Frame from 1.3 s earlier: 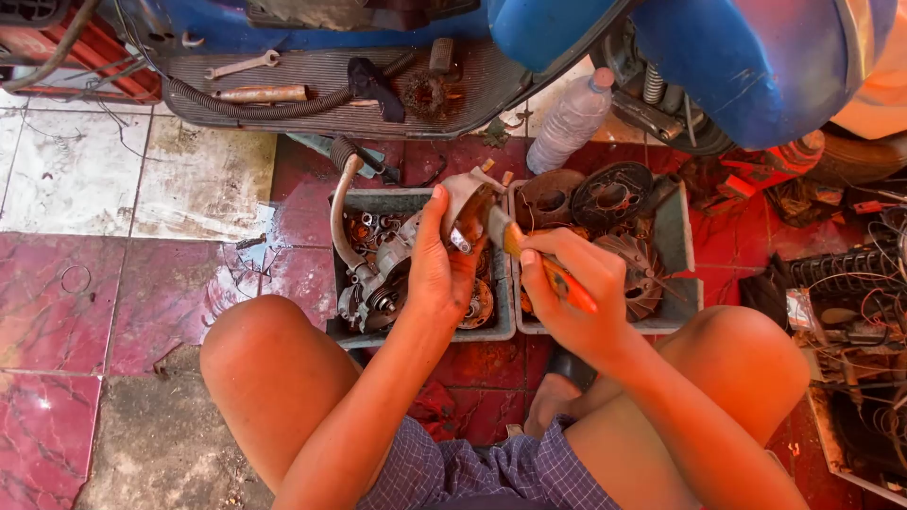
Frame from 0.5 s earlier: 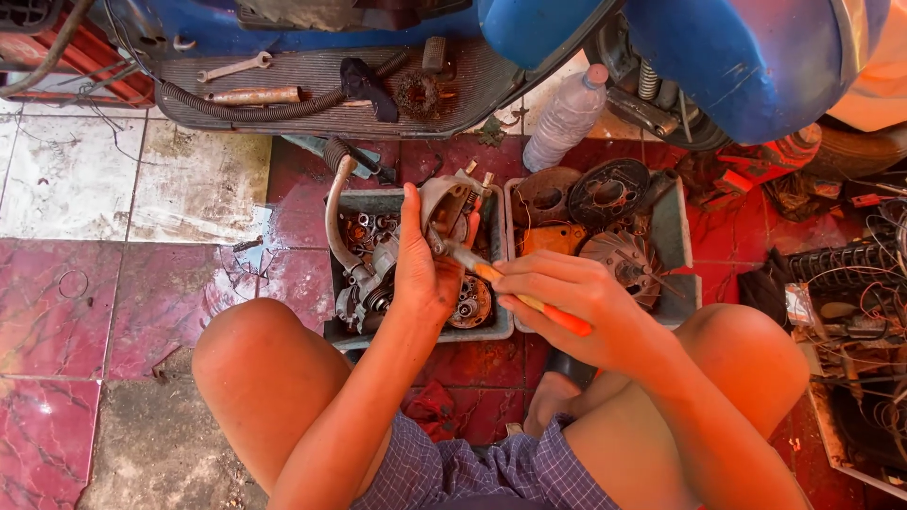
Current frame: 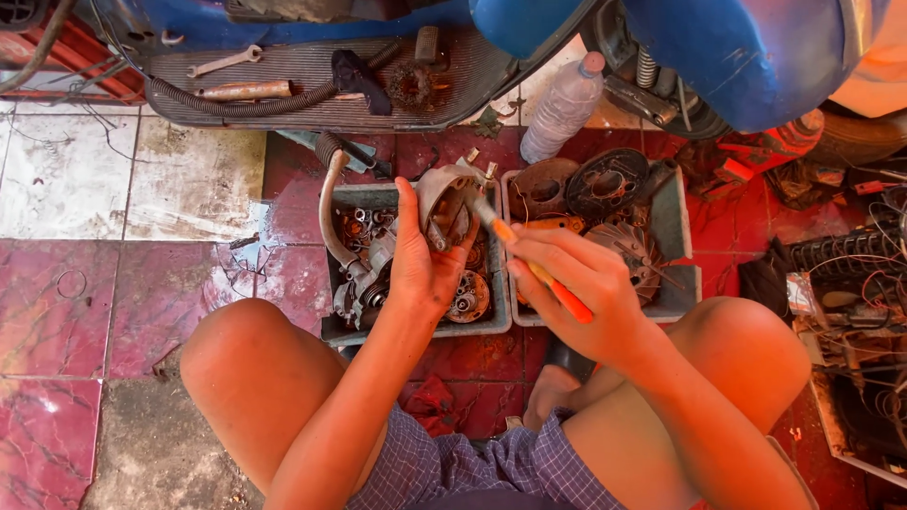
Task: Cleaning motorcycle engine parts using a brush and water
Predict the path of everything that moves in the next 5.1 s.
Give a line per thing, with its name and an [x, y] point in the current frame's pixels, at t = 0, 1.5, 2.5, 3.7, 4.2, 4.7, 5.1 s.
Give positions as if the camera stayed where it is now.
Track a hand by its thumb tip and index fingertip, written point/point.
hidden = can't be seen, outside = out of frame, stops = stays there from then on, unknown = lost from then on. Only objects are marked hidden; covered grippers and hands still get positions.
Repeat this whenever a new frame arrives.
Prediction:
grey metal engine cover: [448, 203] [454, 183] [454, 198] [465, 201] [462, 202] [464, 203] [470, 206]
paintbrush with orange-tipped handle: [524, 255] [531, 232] [521, 274] [518, 266] [507, 267] [516, 258] [499, 272]
left hand: [401, 177]/[443, 186] [419, 171]/[453, 172] [416, 179]/[464, 180] [425, 180]/[483, 193] [424, 183]/[484, 195] [425, 185]/[481, 194] [433, 190]/[497, 204]
right hand: [512, 271]/[501, 258] [529, 228]/[518, 219] [508, 275]/[503, 271] [506, 268]/[499, 259] [493, 270]/[486, 258] [507, 254]/[500, 248] [480, 272]/[475, 254]

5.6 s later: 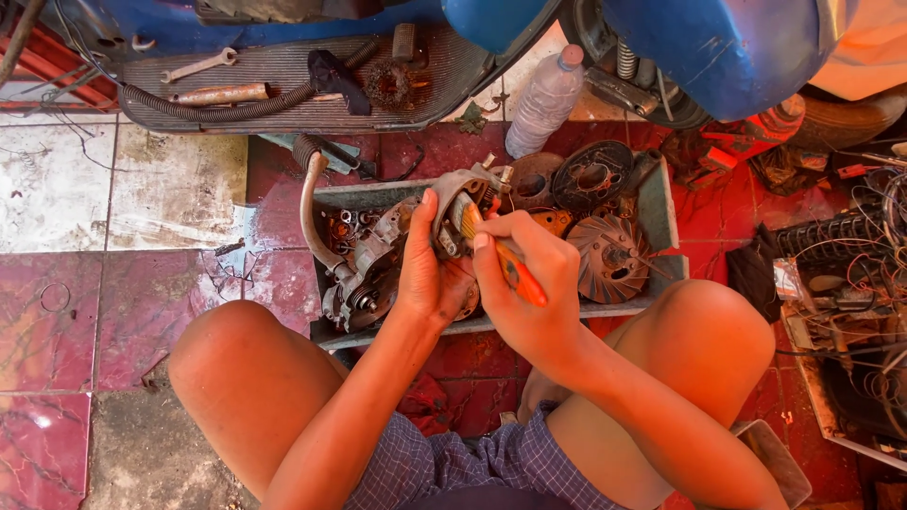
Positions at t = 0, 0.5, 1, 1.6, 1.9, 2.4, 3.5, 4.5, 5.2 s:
grey metal engine cover: [459, 208] [476, 215] [430, 215] [414, 212] [405, 209] [362, 215] [342, 230] [347, 222] [404, 226]
paintbrush with orange-tipped handle: [499, 252] [530, 239] [517, 260] [483, 263] [476, 271] [508, 302] [445, 326] [495, 296] [566, 292]
left hand: [432, 191]/[474, 201] [448, 188]/[479, 204] [400, 184]/[433, 201] [380, 181]/[414, 199] [368, 176]/[405, 196] [321, 187]/[376, 196] [303, 203]/[357, 210] [304, 195]/[366, 201] [368, 199]/[420, 210]
right hand: [483, 233]/[477, 236] [517, 222]/[501, 222] [513, 257]/[497, 252] [476, 275]/[466, 260] [483, 285]/[463, 275] [508, 321]/[503, 321] [436, 335]/[434, 320] [494, 304]/[485, 286] [597, 248]/[574, 267]

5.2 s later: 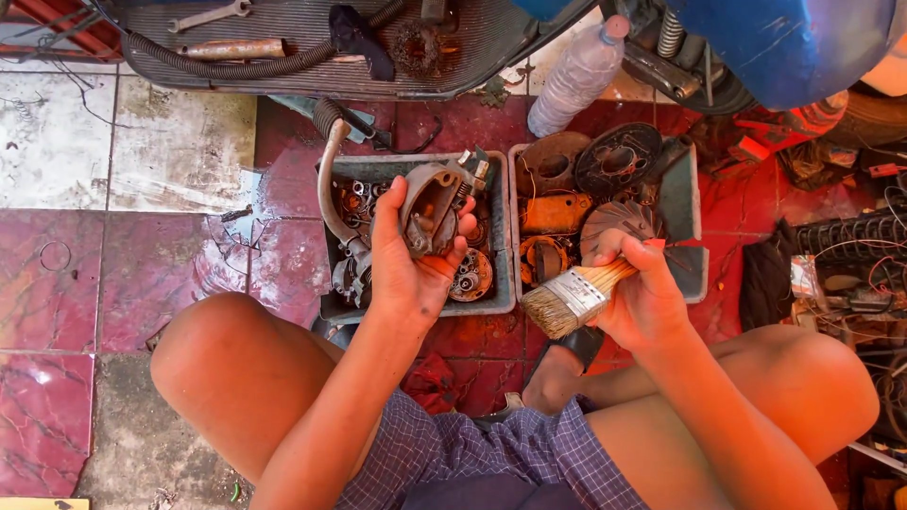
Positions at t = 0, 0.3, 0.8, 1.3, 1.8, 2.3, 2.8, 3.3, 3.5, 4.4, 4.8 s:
grey metal engine cover: [435, 207] [455, 217] [482, 229] [488, 234] [483, 231] [477, 229] [476, 227] [474, 221] [483, 222] [483, 219] [488, 226]
paintbrush with orange-tipped handle: [595, 283] [584, 266] [589, 289] [587, 300] [594, 293] [588, 295] [561, 314] [553, 317] [549, 327] [552, 319] [565, 310]
left hand: [400, 176]/[452, 190] [425, 186]/[477, 205] [464, 201]/[492, 213] [472, 205]/[489, 219] [456, 204]/[500, 212] [452, 204]/[491, 208] [447, 199]/[486, 210] [445, 204]/[474, 208] [462, 209]/[474, 211] [475, 210]/[465, 197] [486, 217]/[471, 195]
right hand: [633, 240]/[606, 258] [616, 266]/[596, 258] [586, 287]/[591, 277] [578, 293]/[586, 291] [580, 280]/[588, 283] [572, 286]/[580, 280] [550, 326]/[545, 311] [540, 322]/[535, 312] [535, 334]/[534, 325] [539, 330]/[535, 314] [545, 321]/[538, 306]

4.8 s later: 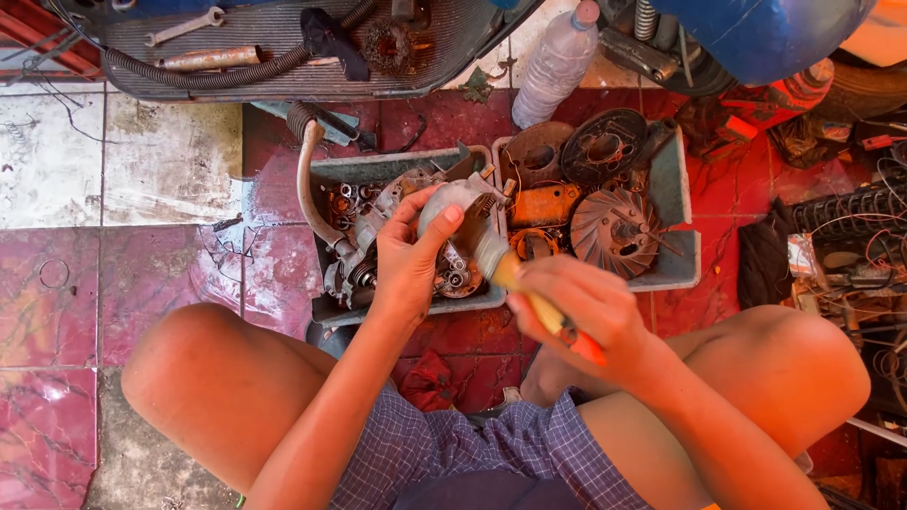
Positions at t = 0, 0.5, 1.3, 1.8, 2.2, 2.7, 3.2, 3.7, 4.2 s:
grey metal engine cover: [461, 217] [457, 218] [459, 238] [458, 242] [457, 249] [458, 257] [463, 253] [458, 246] [453, 243]
paintbrush with orange-tipped handle: [531, 295] [535, 298] [502, 336] [496, 325] [497, 313] [497, 318] [512, 292] [510, 283] [503, 278]
left hand: [456, 207]/[443, 187] [449, 210]/[441, 200] [452, 209]/[455, 222] [448, 204]/[473, 230] [443, 217]/[467, 243] [456, 220]/[474, 245] [461, 213]/[471, 236] [451, 204]/[464, 227] [436, 200]/[460, 219]
right hand: [513, 307]/[504, 292] [515, 303]/[507, 291] [482, 330]/[479, 324] [476, 321]/[474, 312] [481, 310]/[476, 310] [478, 320]/[478, 318] [494, 297]/[488, 296] [500, 289]/[496, 277] [489, 283]/[483, 272]

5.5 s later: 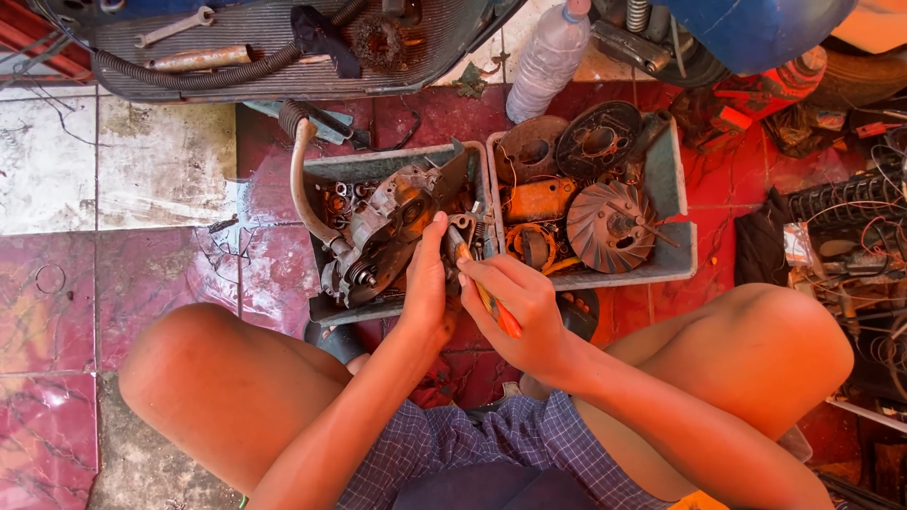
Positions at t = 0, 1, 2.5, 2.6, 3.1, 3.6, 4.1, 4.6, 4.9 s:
grey metal engine cover: [458, 252] [462, 258] [453, 238] [456, 239] [456, 234] [422, 239] [411, 234] [414, 228] [423, 227]
paintbrush with orange-tipped handle: [482, 283] [497, 270] [499, 282] [491, 290] [480, 307] [506, 265] [501, 266] [520, 249] [519, 249]
left hand: [443, 210]/[451, 235] [444, 229]/[442, 255] [440, 210]/[442, 228] [447, 214]/[447, 234] [443, 212]/[448, 228] [396, 203]/[422, 223] [378, 197]/[418, 216] [381, 189]/[430, 209] [398, 182]/[447, 213]
right hand: [465, 278]/[454, 270] [480, 261]/[466, 262] [470, 274]/[461, 266] [466, 281]/[453, 274] [458, 288]/[452, 281] [501, 269]/[492, 271] [509, 281]/[482, 278] [512, 265]/[508, 236] [516, 266]/[501, 246]

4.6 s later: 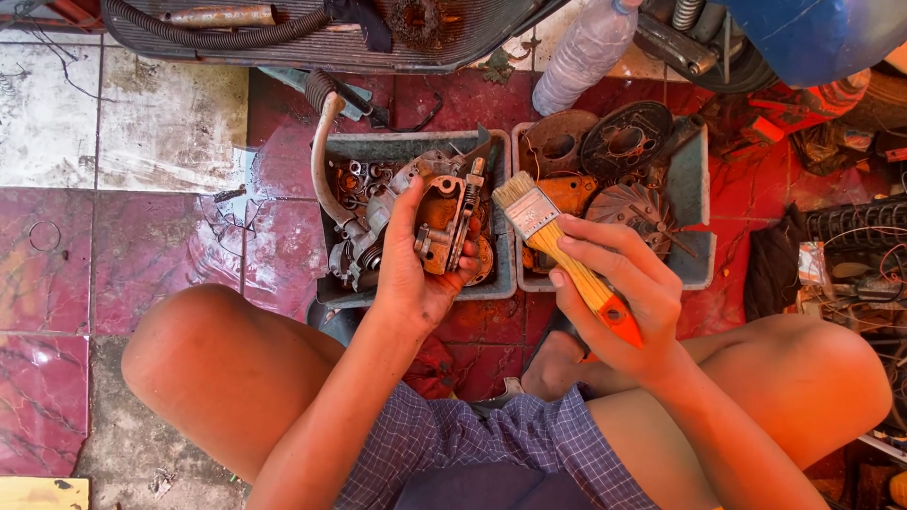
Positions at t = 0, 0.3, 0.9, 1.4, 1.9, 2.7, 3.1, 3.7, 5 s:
grey metal engine cover: [448, 222] [458, 223] [457, 223] [476, 232] [464, 230] [453, 231] [442, 219] [437, 197] [428, 206]
paintbrush with orange-tipped handle: [567, 258] [569, 258] [561, 301] [560, 299] [579, 300] [586, 270] [541, 267] [551, 241] [554, 219]
left hand: [419, 178]/[464, 203] [438, 173]/[483, 209] [441, 179]/[483, 215] [459, 194]/[507, 239] [444, 194]/[488, 227] [436, 181]/[473, 204] [431, 160]/[451, 183] [409, 147]/[444, 175] [398, 165]/[436, 180]
right hand: [555, 274]/[556, 243] [561, 275]/[551, 254] [547, 322]/[534, 302] [552, 313]/[541, 302] [564, 322]/[555, 305] [572, 286]/[564, 268] [529, 286]/[518, 268] [531, 244]/[519, 238] [536, 205]/[526, 208]

